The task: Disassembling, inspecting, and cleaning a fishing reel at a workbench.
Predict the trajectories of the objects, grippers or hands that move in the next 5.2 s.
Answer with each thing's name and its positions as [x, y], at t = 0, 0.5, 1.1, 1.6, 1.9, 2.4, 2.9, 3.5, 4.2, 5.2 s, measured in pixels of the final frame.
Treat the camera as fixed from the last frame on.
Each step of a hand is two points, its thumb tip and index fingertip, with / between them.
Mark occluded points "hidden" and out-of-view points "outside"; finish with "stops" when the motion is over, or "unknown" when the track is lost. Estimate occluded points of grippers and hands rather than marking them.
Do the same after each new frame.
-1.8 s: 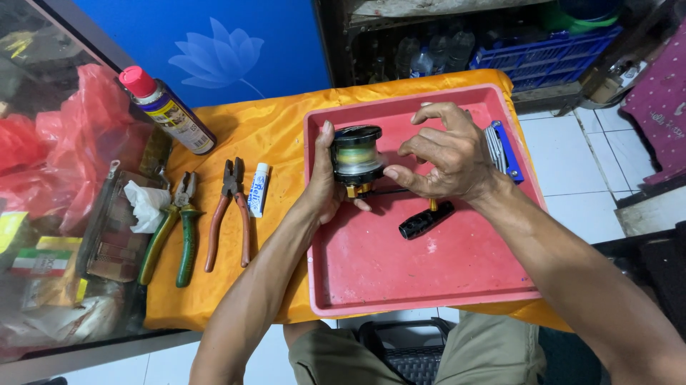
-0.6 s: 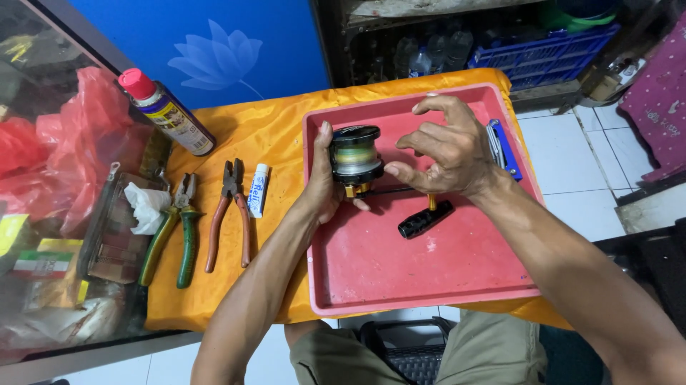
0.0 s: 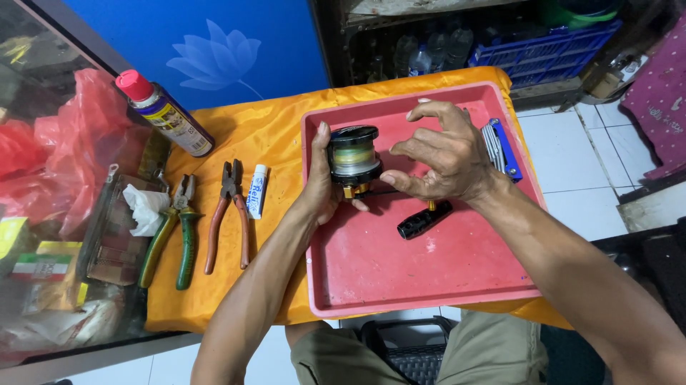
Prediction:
right hand: [389, 173]/[398, 157] [366, 211]/[363, 174] [384, 170]/[395, 148] [376, 173]/[384, 152] [384, 162]/[387, 144] [384, 144]/[374, 129] [388, 144]/[376, 130] [386, 143]/[378, 126] [369, 174]/[369, 164] [364, 188]/[366, 162]

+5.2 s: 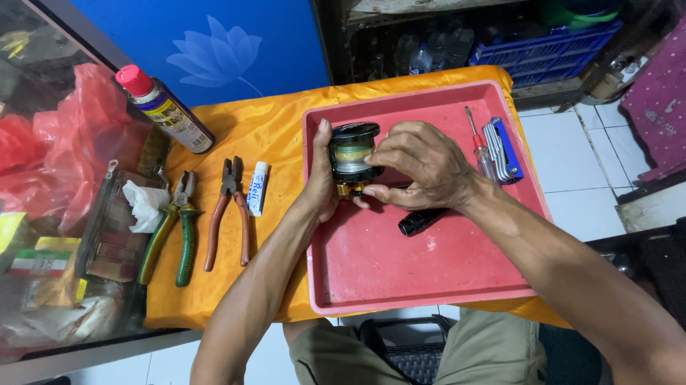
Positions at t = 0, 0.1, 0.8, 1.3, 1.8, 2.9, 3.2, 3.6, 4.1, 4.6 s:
right hand: [366, 186]/[368, 160] [361, 201]/[354, 166] [384, 166]/[388, 141] [383, 170]/[387, 143] [359, 216]/[345, 171] [375, 187]/[378, 153] [374, 188]/[377, 153] [366, 188]/[371, 165] [367, 178]/[369, 165] [367, 194]/[378, 165]

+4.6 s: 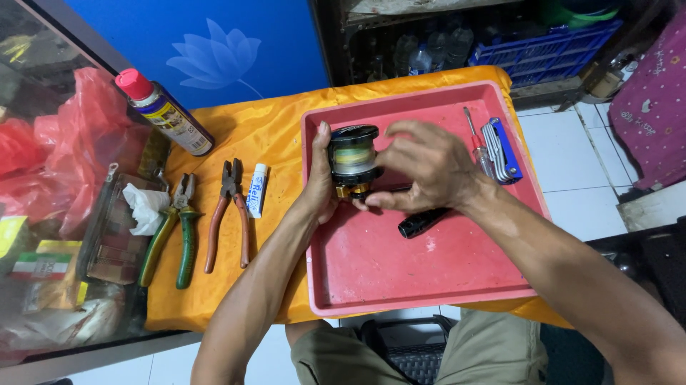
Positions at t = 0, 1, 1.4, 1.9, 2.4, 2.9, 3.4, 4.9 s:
black and gold fishing reel: [355, 158] [356, 157] [356, 158] [326, 146] [333, 150] [361, 149] [367, 154] [337, 145]
left hand: [318, 123]/[381, 152] [319, 121]/[379, 150] [320, 122]/[380, 148] [273, 131]/[354, 132] [284, 145]/[349, 114] [322, 119]/[361, 110] [342, 152]/[350, 101] [323, 127]/[339, 128]
right hand: [366, 196]/[377, 166] [383, 181]/[388, 141] [375, 182]/[380, 150] [375, 212]/[377, 183] [339, 216]/[359, 115] [340, 194]/[371, 112] [361, 179]/[379, 107] [344, 196]/[334, 153]

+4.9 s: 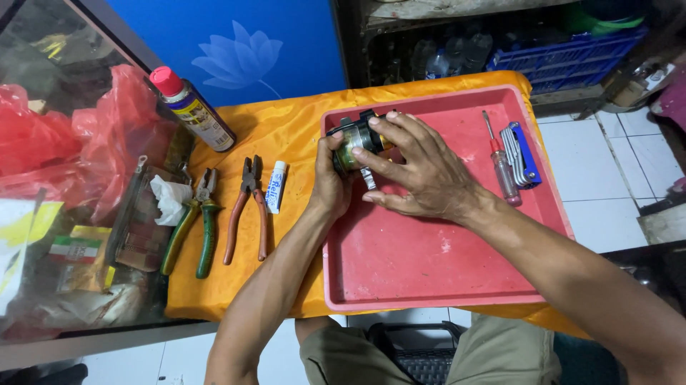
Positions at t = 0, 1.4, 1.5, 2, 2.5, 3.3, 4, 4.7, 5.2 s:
left hand: [343, 127]/[359, 128] [343, 127]/[358, 133] [345, 127]/[359, 132] [355, 138]/[359, 137] [352, 143]/[353, 133] [350, 144]/[353, 134] [351, 143]/[353, 132] [338, 134]/[353, 137] [338, 135]/[353, 133]
right hand: [362, 194]/[354, 152] [363, 196]/[359, 171] [364, 195]/[359, 169] [365, 191]/[358, 165] [370, 183]/[360, 159] [368, 183]/[358, 152] [361, 185]/[359, 155] [383, 169]/[397, 99] [362, 197]/[351, 156]

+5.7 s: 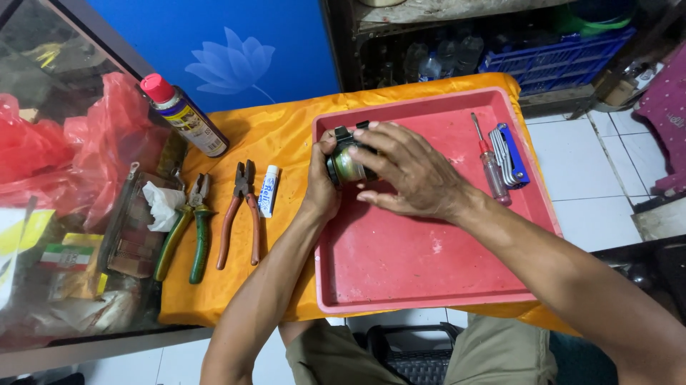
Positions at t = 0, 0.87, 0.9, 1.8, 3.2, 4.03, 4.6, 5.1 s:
black and gold fishing reel: [350, 158] [371, 156] [373, 155] [377, 159] [389, 172] [378, 195] [375, 181] [377, 170]
crumpled white wiping tissue: hidden hidden hidden hidden hidden hidden [361, 138] [388, 112]
left hand: [332, 139]/[346, 136] [348, 131]/[369, 128] [351, 133]/[369, 127] [366, 143]/[367, 138] [408, 215]/[386, 149] [410, 222]/[397, 164] [396, 206]/[317, 110] [377, 178]/[397, 159]
right hand: [355, 195]/[346, 153] [378, 189]/[382, 117] [379, 188]/[384, 117] [381, 207]/[381, 131] [385, 199]/[384, 156] [379, 146]/[366, 164] [372, 127]/[360, 153] [381, 125]/[369, 125]

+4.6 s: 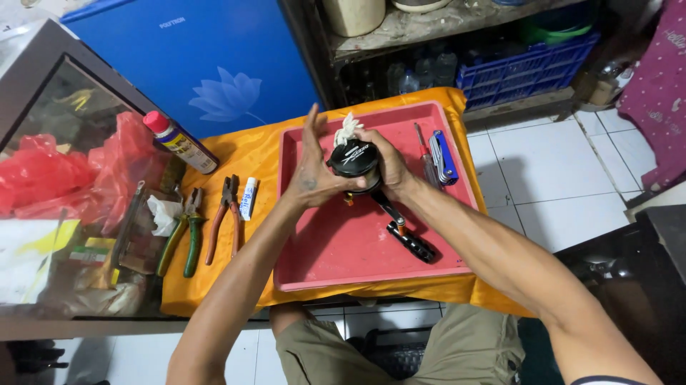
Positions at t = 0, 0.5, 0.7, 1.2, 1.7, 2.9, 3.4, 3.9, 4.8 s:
black and gold fishing reel: [356, 165] [358, 156] [366, 169] [347, 202] [359, 220] [347, 207] [358, 204] [353, 197] hidden
crumpled white wiping tissue: [347, 130] [368, 112] [381, 127] [369, 218] [367, 228] [354, 231] [427, 186] hidden hidden
left hand: [369, 184]/[315, 106] [357, 162]/[375, 150] [331, 174]/[375, 143] [300, 221]/[355, 164] [326, 209]/[351, 152] [323, 207]/[347, 175] [315, 198]/[347, 183] [365, 188]/[350, 178] [347, 184]/[359, 154]
right hand: [356, 122]/[346, 142] [362, 122]/[353, 121] [364, 137]/[351, 127] [378, 261]/[344, 196] [368, 251]/[345, 194] [360, 259]/[338, 202] [425, 190]/[402, 171] [354, 267]/[329, 207] [349, 281]/[336, 194]

